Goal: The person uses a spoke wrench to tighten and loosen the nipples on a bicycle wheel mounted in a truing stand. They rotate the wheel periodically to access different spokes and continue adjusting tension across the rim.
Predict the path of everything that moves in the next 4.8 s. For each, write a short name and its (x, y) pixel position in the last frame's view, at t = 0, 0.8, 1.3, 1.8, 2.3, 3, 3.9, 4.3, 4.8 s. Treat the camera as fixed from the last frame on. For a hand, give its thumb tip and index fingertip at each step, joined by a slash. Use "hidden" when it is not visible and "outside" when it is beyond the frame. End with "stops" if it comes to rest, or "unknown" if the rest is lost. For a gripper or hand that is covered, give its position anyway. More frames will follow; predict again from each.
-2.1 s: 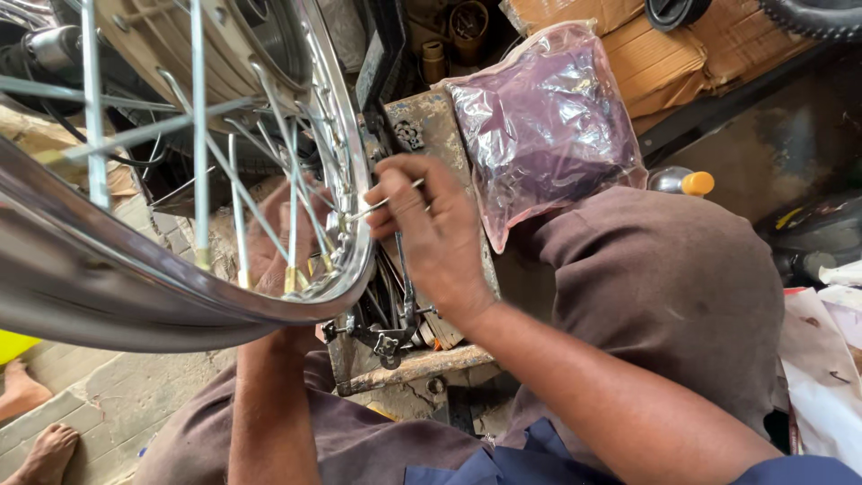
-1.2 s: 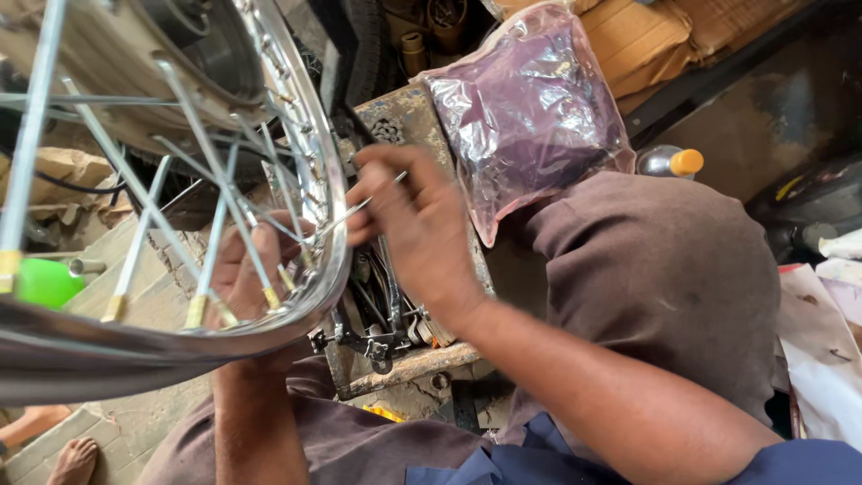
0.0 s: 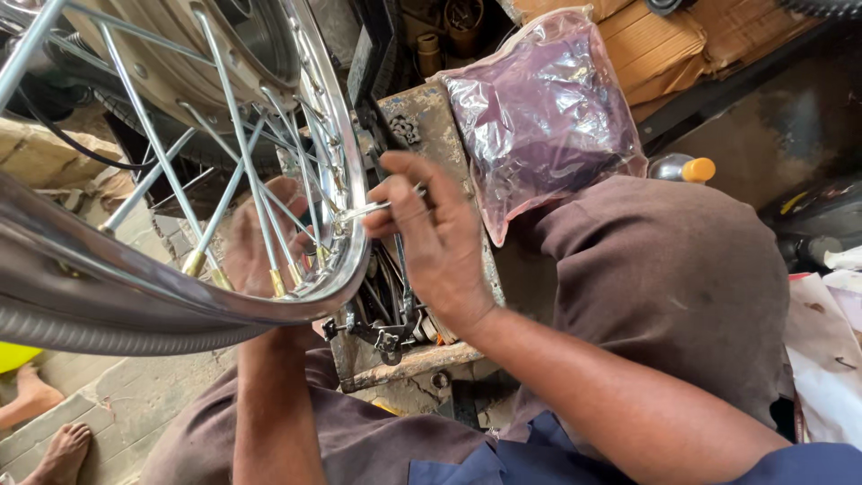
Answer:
small silver spoke wrench: (377, 206) (376, 225) (384, 188) (357, 217) (370, 213) (358, 208) (365, 224) (372, 217) (392, 191)
spoked wheel with chrome rim: (189, 132) (200, 141) (185, 122) (191, 125) (188, 132) (197, 141) (202, 148) (202, 145) (203, 136)
left hand: (255, 208)/(279, 187) (296, 203)/(322, 187) (300, 223)/(307, 207) (286, 215)/(313, 216) (296, 216)/(322, 213) (299, 212)/(312, 186) (301, 209)/(317, 194) (299, 208)/(321, 200) (259, 210)/(292, 200)
right hand: (398, 187)/(387, 159) (382, 192)/(370, 157) (395, 145)/(380, 139) (359, 192)/(350, 179) (324, 222)/(310, 167) (370, 181)/(359, 174) (323, 236)/(314, 216) (382, 189)/(365, 175) (420, 158)/(405, 142)

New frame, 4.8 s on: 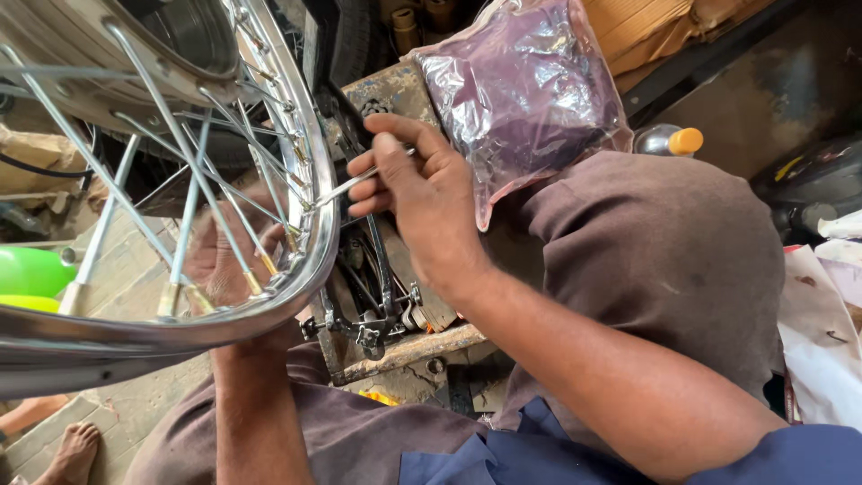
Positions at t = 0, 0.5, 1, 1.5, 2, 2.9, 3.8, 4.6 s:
small silver spoke wrench: (358, 179) (337, 249) (323, 194) (315, 238) (354, 194) (344, 254) (351, 183) hidden
spoked wheel with chrome rim: (148, 132) (147, 129) (139, 125) (137, 127) (147, 132) (142, 161) (138, 129) (172, 61)
left hand: (217, 207)/(255, 195) (284, 244)/(279, 191) (222, 199)/(281, 187) (243, 225)/(267, 206) (239, 221)/(281, 203) (255, 221)/(282, 203) (211, 212)/(253, 190) (316, 230)/(304, 201)
right hand: (384, 143)/(369, 126) (312, 262)/(297, 200) (341, 142)/(331, 132) (314, 237)/(303, 212) (374, 165)/(361, 140) (334, 264)/(345, 187) (360, 146)/(359, 122) (283, 194)/(271, 161)

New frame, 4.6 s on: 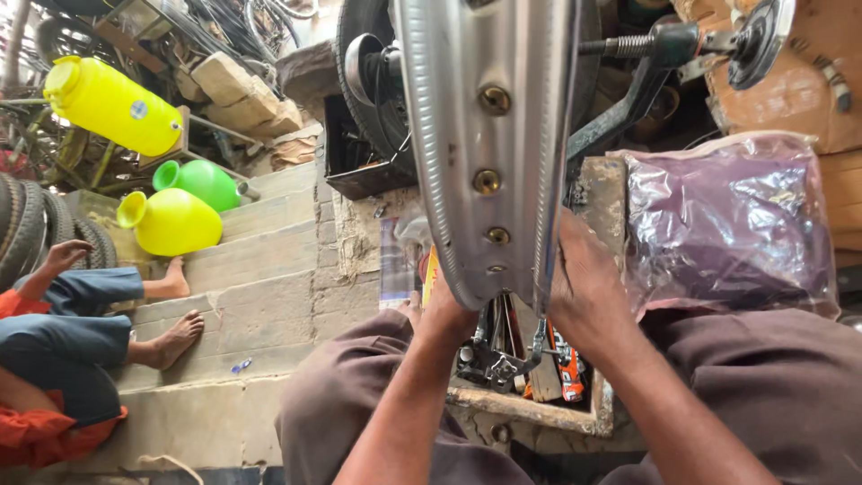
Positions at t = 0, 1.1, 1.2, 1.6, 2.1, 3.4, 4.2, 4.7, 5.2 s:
small silver spoke wrench: hidden (561, 243) (548, 249) (545, 250) (557, 249) (558, 252) (552, 257) (568, 249) (568, 290)
spoked wheel with chrome rim: (490, 115) (451, 144) (455, 143) (455, 153) (461, 160) (452, 156) (453, 154) (468, 143) (452, 145)
left hand: (503, 268)/(503, 242) (477, 237)/(488, 217) (478, 238)/(487, 213) (465, 243)/(484, 223) (491, 260)/(489, 222) (497, 229)/(510, 216) (499, 234)/(509, 221) (484, 242)/(501, 233) (484, 241)/(493, 229)
right hand: (535, 237)/(528, 208) (585, 220)/(565, 208) (572, 226)/(552, 218) (563, 229)/(547, 216) (576, 225)/(561, 218) (586, 226)/(559, 222) (570, 239)/(558, 228) (605, 230)/(585, 216) (558, 282)/(559, 240)

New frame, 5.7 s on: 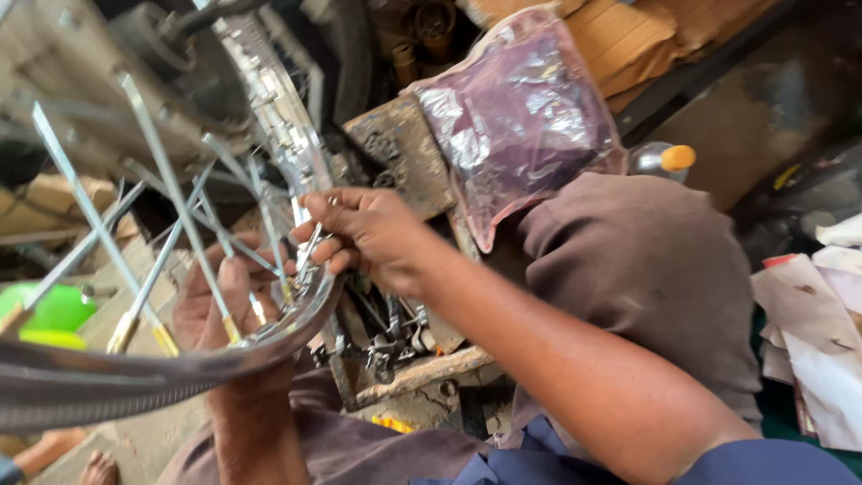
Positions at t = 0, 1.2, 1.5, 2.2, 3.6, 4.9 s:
small silver spoke wrench: (315, 236) (326, 227) (353, 220) (335, 236) (332, 229) (338, 219)
spoked wheel with chrome rim: (146, 172) (153, 177) (152, 178) (154, 189) (162, 177) (159, 171)
left hand: (230, 266)/(248, 238) (245, 255)/(260, 231) (229, 259)/(270, 228) (221, 273)/(257, 225) (234, 255)/(275, 225) (247, 251)/(264, 233)
right hand: (312, 201)/(300, 200) (329, 186)/(317, 181) (366, 188)/(354, 174) (330, 179)/(311, 173) (340, 189)/(323, 191) (349, 187)/(337, 176)

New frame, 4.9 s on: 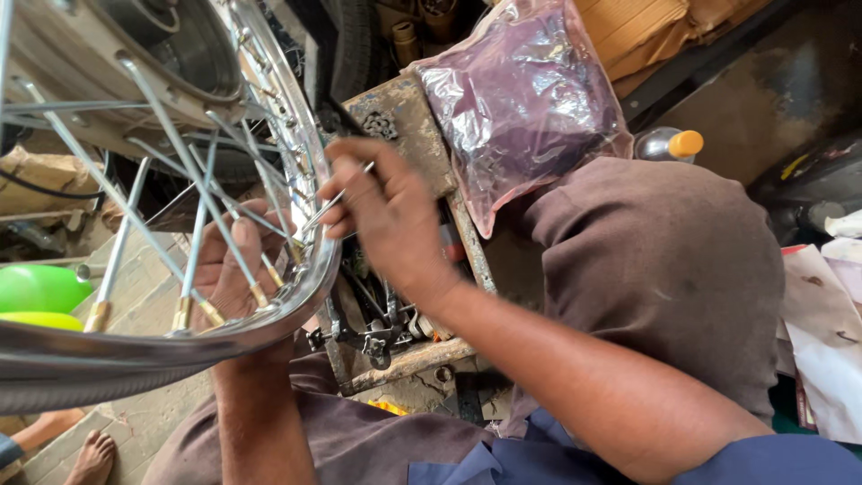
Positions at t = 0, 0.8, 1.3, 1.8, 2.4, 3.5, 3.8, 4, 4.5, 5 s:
small silver spoke wrench: (334, 201) (339, 207) (334, 253) (369, 168) (332, 221) (344, 182) (309, 215) (329, 208) (360, 176) (337, 204)
left hand: (239, 232)/(257, 213) (236, 235)/(256, 218) (239, 230)/(258, 217) (222, 238)/(254, 225) (204, 235)/(267, 213) (240, 234)/(254, 187) (214, 231)/(250, 183) (214, 248)/(247, 191) (207, 234)/(224, 211) (228, 227)/(264, 198)
right hand: (346, 167)/(334, 155) (350, 170)/(337, 156) (306, 280)/(294, 247) (386, 140)/(371, 129) (357, 188)/(336, 167) (354, 146)/(346, 128) (314, 175)/(308, 178) (338, 165)/(323, 172) (373, 138)/(359, 139) (340, 166)/(328, 166)

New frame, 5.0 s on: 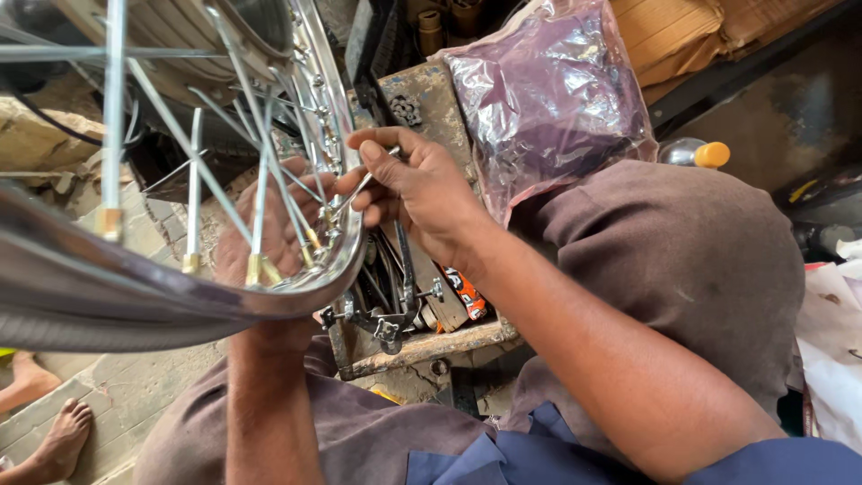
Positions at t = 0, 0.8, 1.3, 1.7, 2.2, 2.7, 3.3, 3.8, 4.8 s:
small silver spoke wrench: (362, 183) (351, 200) (357, 199) (364, 188) (341, 193) (378, 185) (363, 213) (382, 185) (394, 170)
spoked wheel with chrome rim: (186, 110) (182, 105) (179, 106) (197, 106) (187, 110) (186, 110) (187, 120) (183, 99) (175, 96)
left hand: (261, 192)/(295, 168) (290, 192)/(294, 161) (289, 191)/(299, 169) (272, 205)/(298, 191) (255, 214)/(283, 187) (248, 201)/(281, 187) (258, 194)/(289, 182) (241, 189)/(283, 164) (279, 184)/(317, 167)
right hand: (371, 144)/(356, 144) (327, 190)/(339, 175) (375, 153)/(355, 158) (378, 157)/(368, 147) (344, 153)/(322, 146) (402, 145)/(384, 131) (373, 217)/(368, 189) (405, 148)/(394, 102) (413, 130)/(397, 114)

